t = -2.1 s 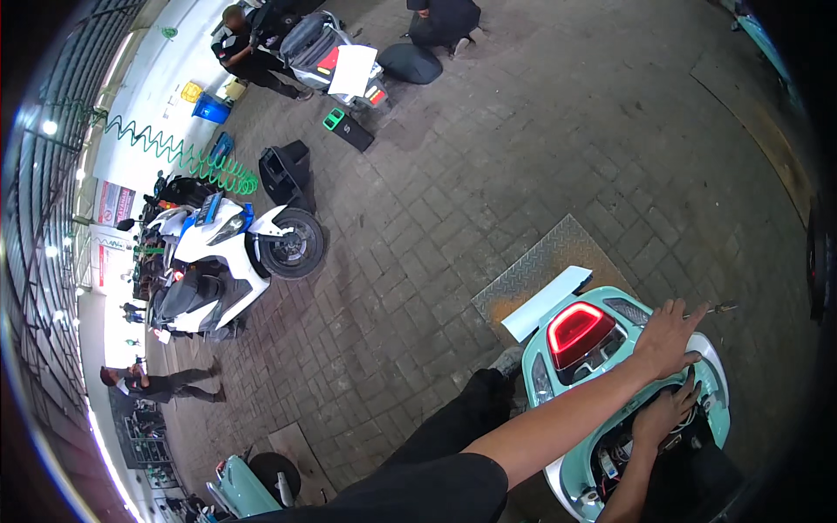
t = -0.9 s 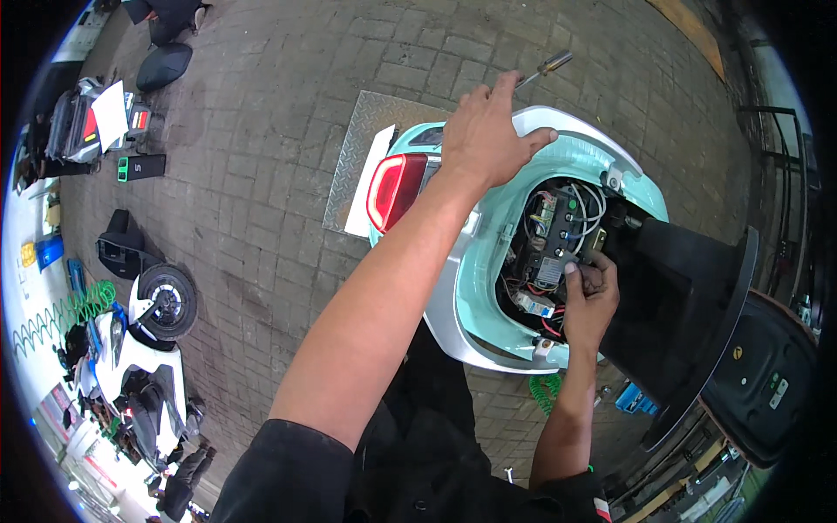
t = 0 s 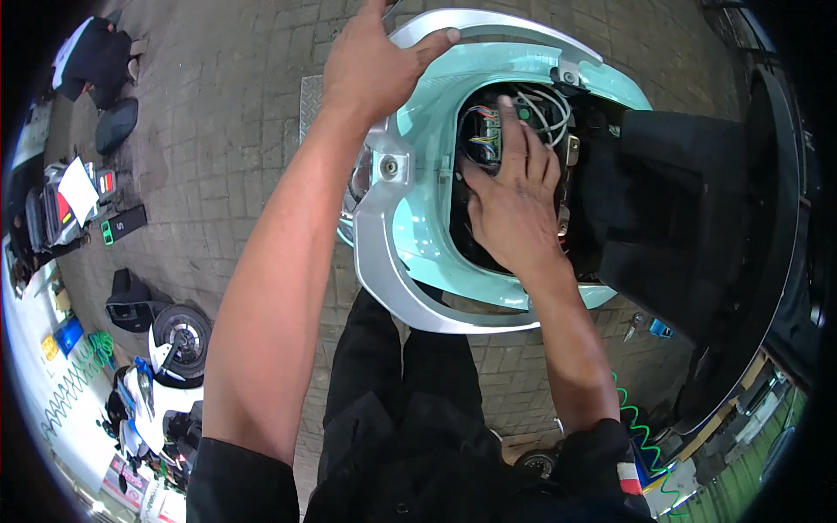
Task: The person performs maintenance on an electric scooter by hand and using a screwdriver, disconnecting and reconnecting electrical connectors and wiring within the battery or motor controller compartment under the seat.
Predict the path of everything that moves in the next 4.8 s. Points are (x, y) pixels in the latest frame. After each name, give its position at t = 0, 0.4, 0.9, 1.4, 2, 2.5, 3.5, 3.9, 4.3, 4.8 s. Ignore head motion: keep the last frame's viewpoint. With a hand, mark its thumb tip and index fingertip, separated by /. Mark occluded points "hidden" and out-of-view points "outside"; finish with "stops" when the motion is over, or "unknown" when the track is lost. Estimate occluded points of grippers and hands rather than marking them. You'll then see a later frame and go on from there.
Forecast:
screwdriver with amber-black handle: outside (524, 7) (692, 74) (627, 130) (564, 137) (534, 108) (514, 98) (512, 100) (496, 109) (521, 99)
left hand: (460, 39)/outside (458, 43)/(469, 9) (465, 169)/(449, 110) (477, 228)/(460, 163) (483, 257)/(472, 172) (485, 246)/(474, 169) (492, 251)/(476, 170) unknown
right hand: (476, 194)/(465, 171) (570, 97)/(568, 74) (619, 65)/(626, 41) (579, 124)/(588, 112) (524, 139)/(527, 130) (506, 121)/(510, 108) (497, 113)/(496, 97) (495, 115)/(495, 100) (484, 125)/(487, 106) (496, 114)/(498, 102)

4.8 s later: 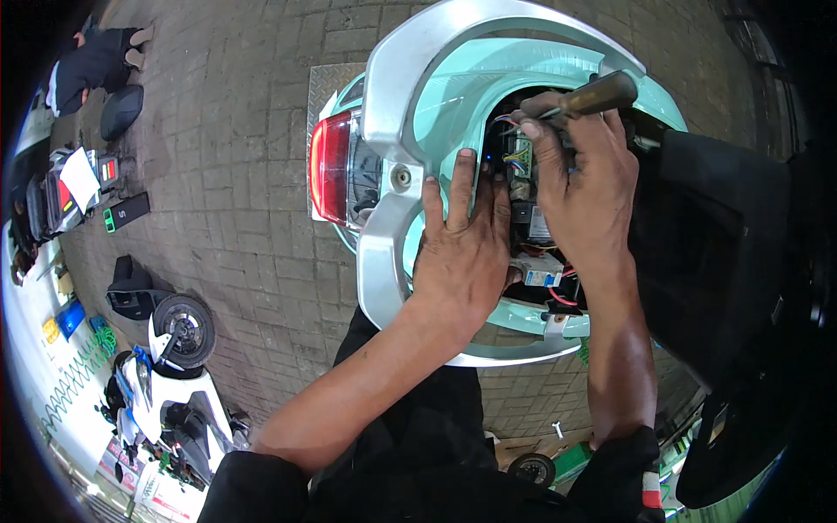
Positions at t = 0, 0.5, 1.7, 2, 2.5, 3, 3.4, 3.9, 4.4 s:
screwdriver with amber-black handle: (556, 110) (549, 100) (550, 112) (549, 114) (547, 103) (545, 102) (542, 113) (544, 135) (551, 123)
right hand: (526, 126)/(528, 111) (524, 118)/(529, 106) (529, 127)/(534, 118) (524, 130)/(530, 120) (519, 122)/(528, 110) (518, 121)/(526, 108) (517, 131)/(522, 119) (522, 149)/(525, 137) (527, 140)/(524, 124)

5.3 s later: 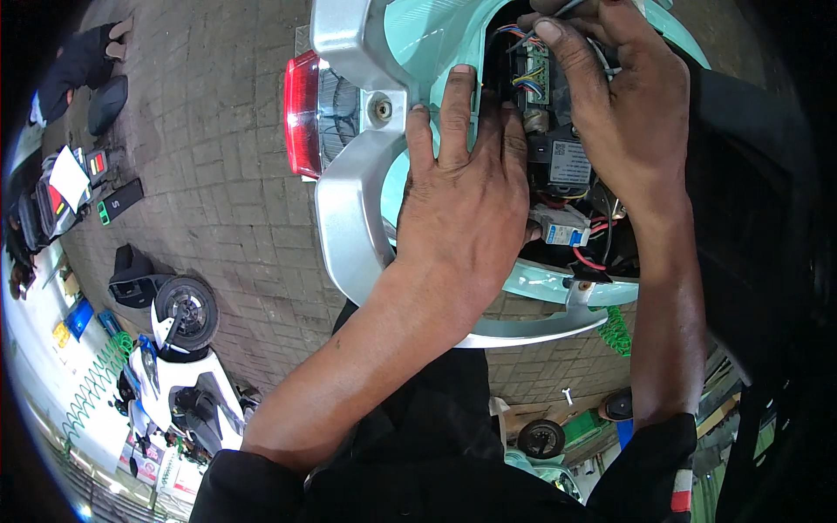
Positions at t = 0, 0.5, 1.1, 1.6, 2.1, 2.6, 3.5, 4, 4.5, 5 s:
screwdriver with amber-black handle: (565, 9) (563, 19) (574, 40) (575, 39) (583, 13) (712, 39) (522, 168) outside (377, 64) (403, 66)
right hand: (559, 26)/(566, 21) (552, 31)/(565, 30) (564, 53)/(574, 55) (549, 61)/(552, 60) (551, 39)/(556, 29) (672, 48)/(670, 14) (508, 278)/(527, 260) (522, 123)/(518, 105) (537, 73)/(541, 38) (544, 90)/(538, 48)

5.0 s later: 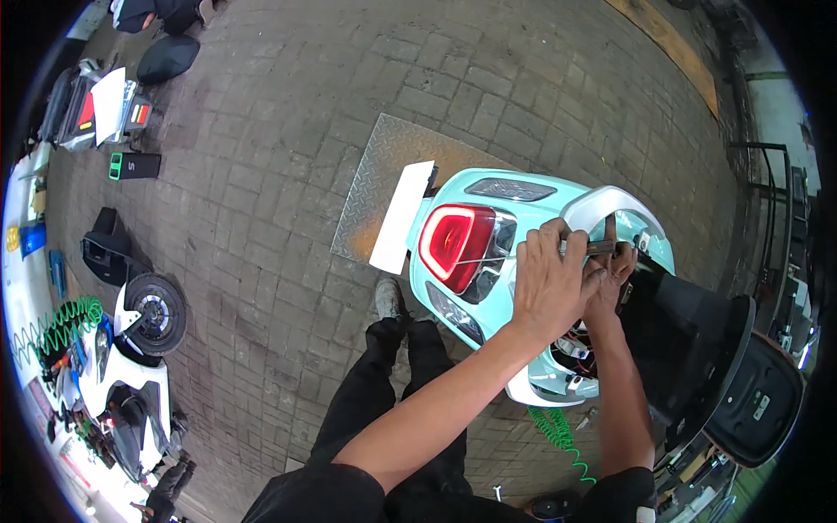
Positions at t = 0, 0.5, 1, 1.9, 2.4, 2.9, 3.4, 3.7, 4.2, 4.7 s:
screwdriver with amber-black handle: (547, 254) (539, 248) (539, 244) (536, 242) (537, 244) (542, 246) (550, 239) (557, 237) (539, 233) (529, 223)
left hand: (597, 274)/(580, 235) (593, 272)/(577, 229) (592, 271)/(578, 226) (592, 272)/(573, 221) (592, 279)/(572, 224) (593, 281)/(579, 228) (592, 269)/(583, 217) (594, 252)/(588, 210) (572, 255)/(569, 217) (545, 245)/(551, 201)
right hand: (578, 266)/(583, 240) (584, 268)/(594, 234) (582, 267)/(587, 231) (572, 265)/(606, 220) (571, 262)/(589, 230) (586, 258)/(597, 231) (574, 253)/(587, 223) (579, 262)/(600, 233) (574, 274)/(570, 261) (556, 292)/(563, 265)

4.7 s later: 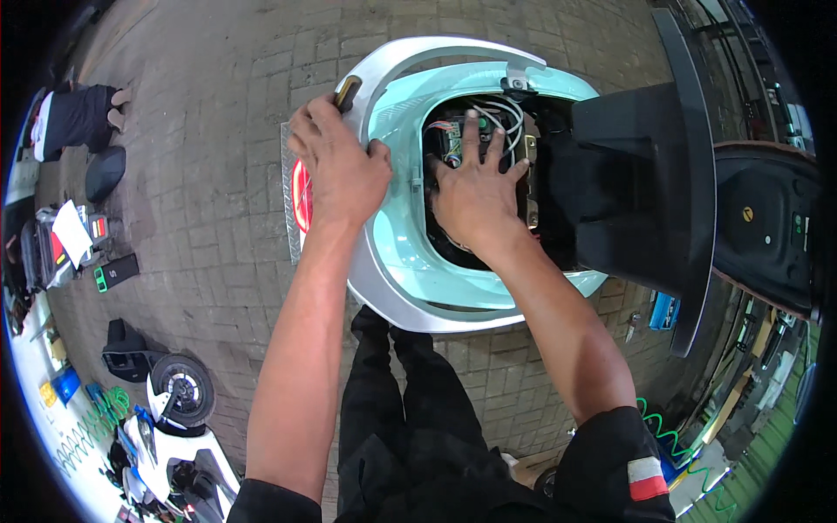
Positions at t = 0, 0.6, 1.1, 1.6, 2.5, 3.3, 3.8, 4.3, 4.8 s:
right hand: (440, 190)/(439, 159) (440, 178)/(443, 173) (444, 171)/(445, 163) (444, 171)/(445, 161) (441, 167)/(447, 166) (448, 171)/(443, 140) (449, 170)/(447, 152) (447, 174)/(446, 152) (449, 180)/(449, 152)

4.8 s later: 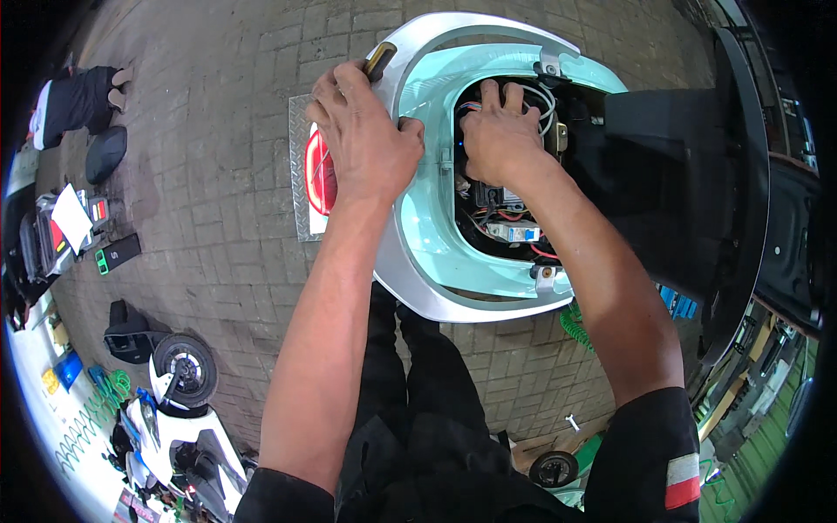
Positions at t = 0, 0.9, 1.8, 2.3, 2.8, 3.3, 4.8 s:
screwdriver with amber-black handle: (351, 102) (349, 88) (350, 72) hidden hidden hidden hidden
left hand: (401, 121)/(359, 71) (395, 120)/(348, 70) (390, 105)/(341, 68) (402, 114)/(353, 58) (392, 105)/(343, 64) (400, 116)/(354, 62) (396, 108)/(354, 60)
right hand: (477, 163)/(477, 133) (477, 165)/(470, 122) (473, 168)/(473, 105) stops

